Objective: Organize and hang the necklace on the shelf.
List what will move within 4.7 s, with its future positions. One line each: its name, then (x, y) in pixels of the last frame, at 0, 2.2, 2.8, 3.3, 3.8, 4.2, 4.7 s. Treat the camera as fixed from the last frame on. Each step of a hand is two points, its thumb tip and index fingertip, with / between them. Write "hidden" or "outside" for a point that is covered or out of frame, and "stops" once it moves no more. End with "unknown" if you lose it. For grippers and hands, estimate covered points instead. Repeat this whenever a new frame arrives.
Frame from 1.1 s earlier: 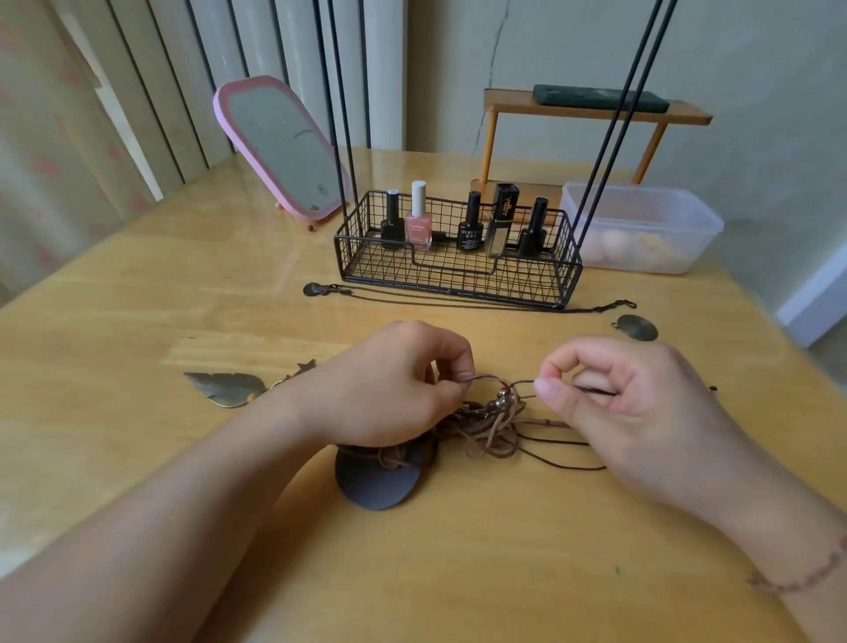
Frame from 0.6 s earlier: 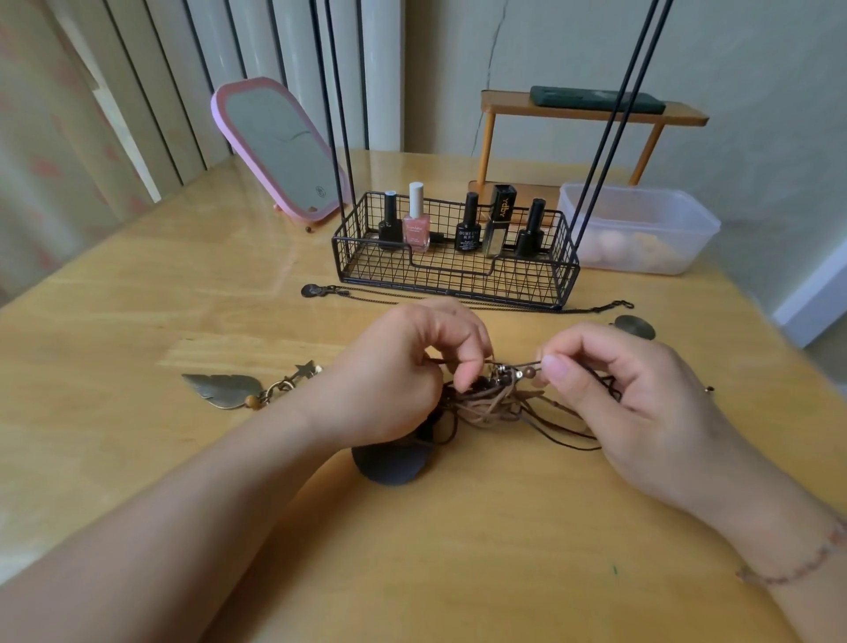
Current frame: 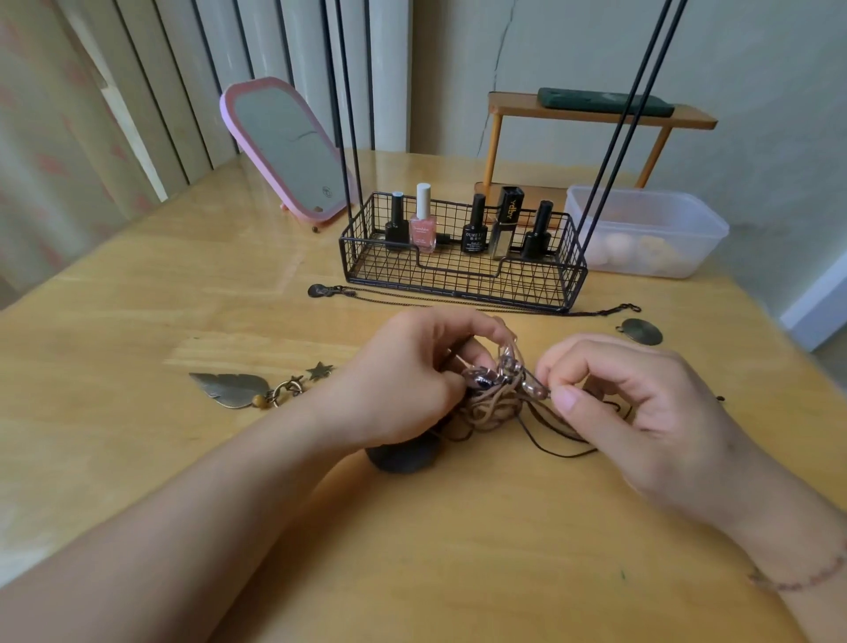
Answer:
tangled bunch of cord necklaces with pendants: (490, 398) (490, 398) (487, 389) (485, 388) (459, 358) (456, 370) (504, 381)
left hand: (445, 384)/(508, 353) (252, 178)/(249, 185) (453, 305)/(435, 301) (416, 359)/(397, 350) (347, 205)/(341, 245) (380, 224)/(382, 266) (477, 356)/(459, 363)
right hand: (552, 386)/(563, 412) (571, 355)/(579, 352) (616, 347)/(593, 338) unknown

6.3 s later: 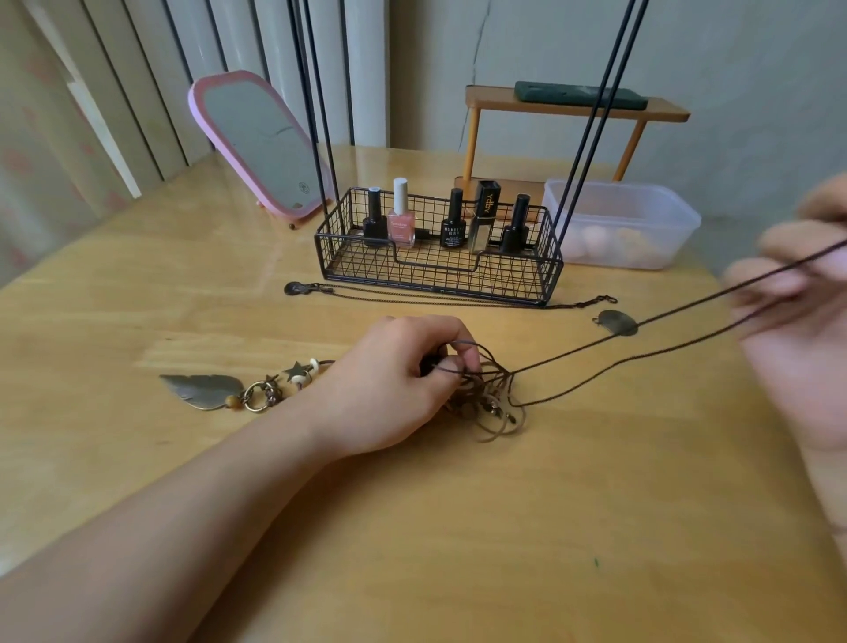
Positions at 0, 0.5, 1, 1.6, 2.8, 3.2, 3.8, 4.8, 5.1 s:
tangled bunch of cord necklaces with pendants: (487, 395) (472, 410) (420, 409) (436, 412) (507, 399) (478, 400) (485, 465) (529, 446) (520, 446)
left hand: (455, 357)/(474, 372) (457, 379)/(461, 383) (431, 291)/(419, 341) (376, 282)/(401, 267) (289, 417)/(296, 385) (405, 330)/(420, 291) (220, 244)/(239, 265) (498, 419)/(523, 378) (486, 385)/(506, 359)
right hand: (832, 124)/(817, 126) (677, 311)/(677, 328) (514, 443)/(529, 414) (600, 368)/(566, 384) (533, 379)/(533, 372) (441, 467)/(406, 379) (503, 407)/(487, 377) (602, 300)/(608, 263) (544, 367)/(543, 377)

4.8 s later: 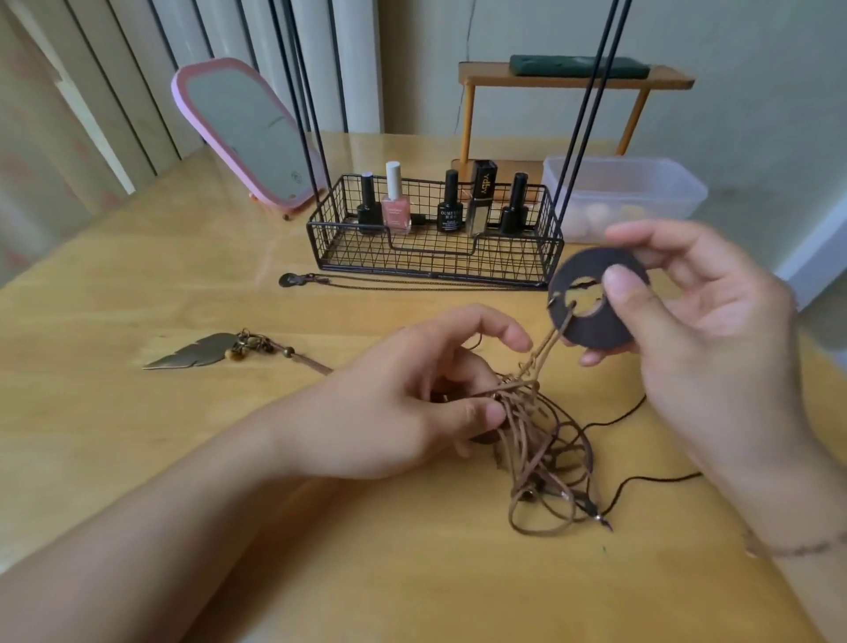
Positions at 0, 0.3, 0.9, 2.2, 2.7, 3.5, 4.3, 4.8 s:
tangled bunch of cord necklaces with pendants: (532, 431) (522, 430) (513, 430) (428, 496) (447, 432) (450, 399) (458, 404) (443, 404)
left hand: (499, 404)/(523, 361) (485, 369)/(506, 342) (466, 358)/(483, 370) (466, 464)/(488, 419) (461, 401)/(481, 337) (446, 359)/(482, 328) (461, 364)/(488, 342) (437, 352)/(478, 363)
right hand: (605, 276)/(610, 236) (544, 348)/(543, 359) (550, 331)/(546, 363) (545, 353)/(549, 379) (546, 369)/(566, 394) (533, 398)/(535, 392) (504, 378)/(512, 401) (593, 317)/(583, 361)

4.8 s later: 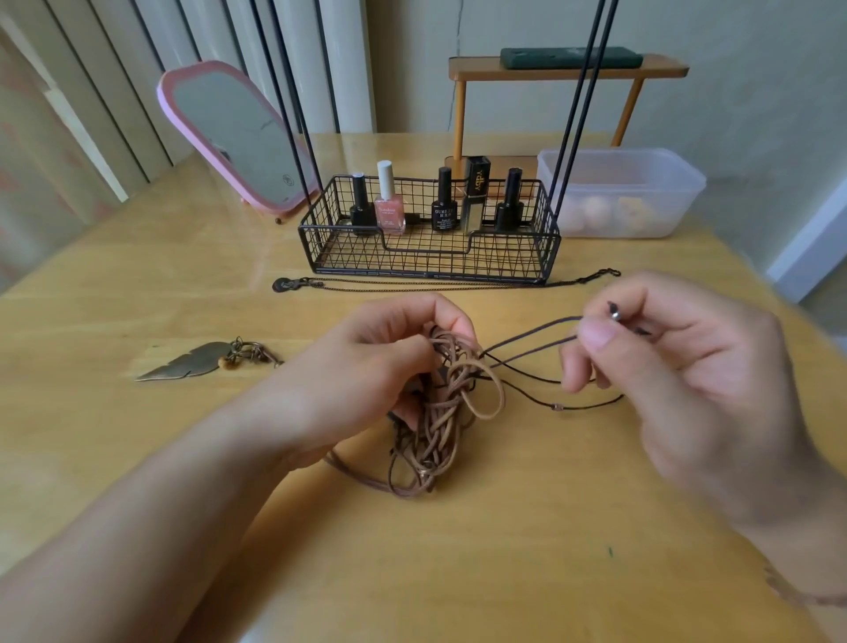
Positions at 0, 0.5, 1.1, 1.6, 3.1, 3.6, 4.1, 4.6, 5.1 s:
tangled bunch of cord necklaces with pendants: (439, 408) hidden hidden hidden hidden hidden hidden (462, 416) (453, 415)

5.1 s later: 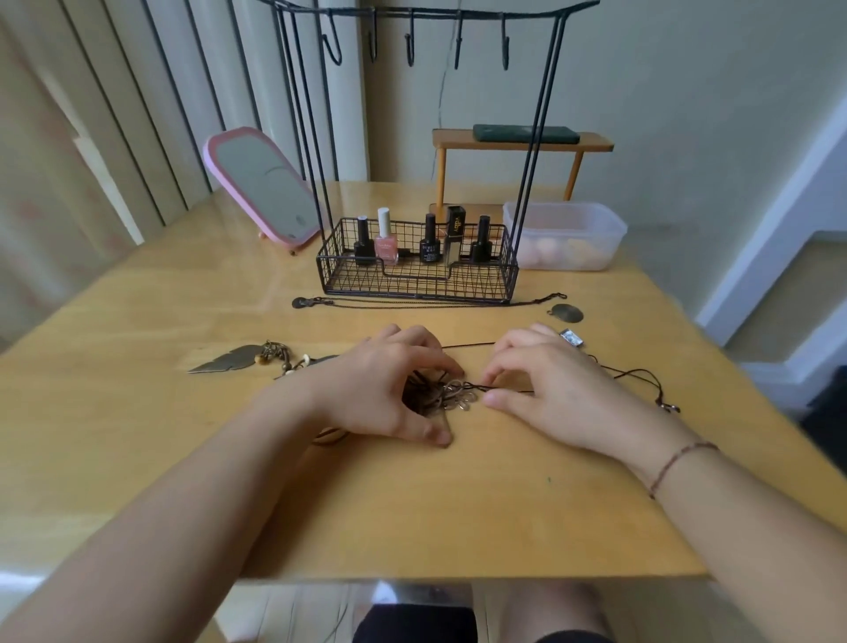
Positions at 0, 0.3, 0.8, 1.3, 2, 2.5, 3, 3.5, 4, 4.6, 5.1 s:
tangled bunch of cord necklaces with pendants: (439, 394) (432, 399) (447, 404) (438, 394) (377, 371) (369, 355) (350, 346) (340, 353) (332, 342) (341, 347) (340, 347)
left hand: (453, 446)/(466, 374) (423, 481)/(466, 373) (456, 414)/(460, 385) (454, 419)/(463, 381) (423, 321)/(435, 344) (399, 297)/(418, 315) (356, 303)/(364, 265) (348, 315)/(359, 250) (342, 311)/(360, 232) (369, 334)/(412, 256) (371, 331)/(405, 256)
right hand: (476, 396)/(474, 386) (504, 330)/(501, 344) (487, 407)/(503, 408) (520, 334)/(535, 350) (502, 170)/(519, 155) (515, 203)/(510, 213) (623, 172)/(606, 148) (550, 243)/(535, 221) (522, 249)/(515, 251) (392, 316)/(388, 317) (395, 319)/(395, 316)

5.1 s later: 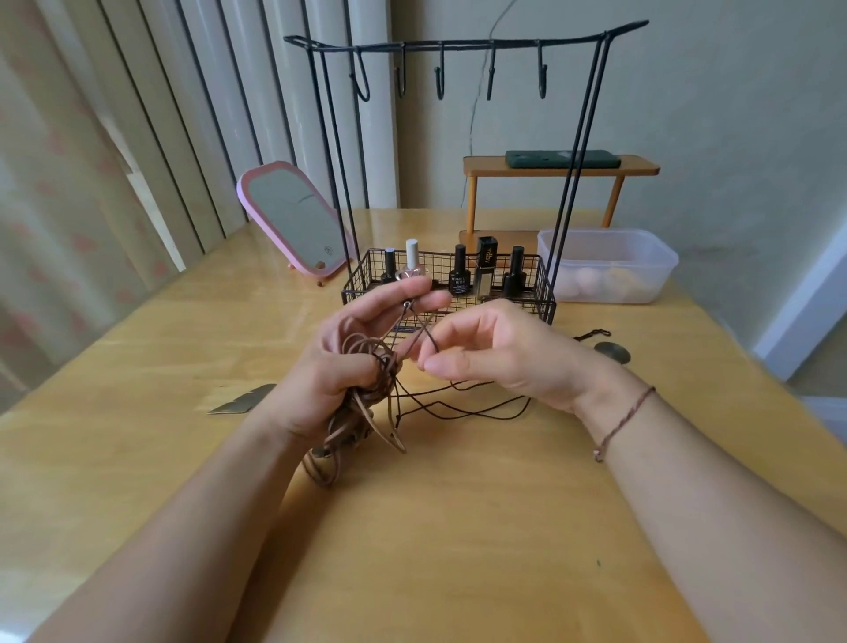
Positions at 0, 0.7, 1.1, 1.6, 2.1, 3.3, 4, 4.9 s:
tangled bunch of cord necklaces with pendants: (360, 398) (360, 398) (359, 402) (361, 399) (400, 422) (416, 398) (420, 403) (423, 402)
left hand: (393, 382)/(431, 296) (391, 376)/(423, 285) (394, 377)/(425, 287) (401, 372)/(424, 288) (436, 397)/(457, 306) (393, 303)/(398, 278) (338, 268)/(338, 244) (352, 294)/(330, 278)
right hand: (420, 367)/(420, 364) (413, 373)/(455, 350) (454, 334)/(493, 315) (626, 209)/(604, 215) (738, 164)/(735, 157) (682, 213)/(678, 233) (563, 276)/(566, 293) (563, 285)/(578, 316)

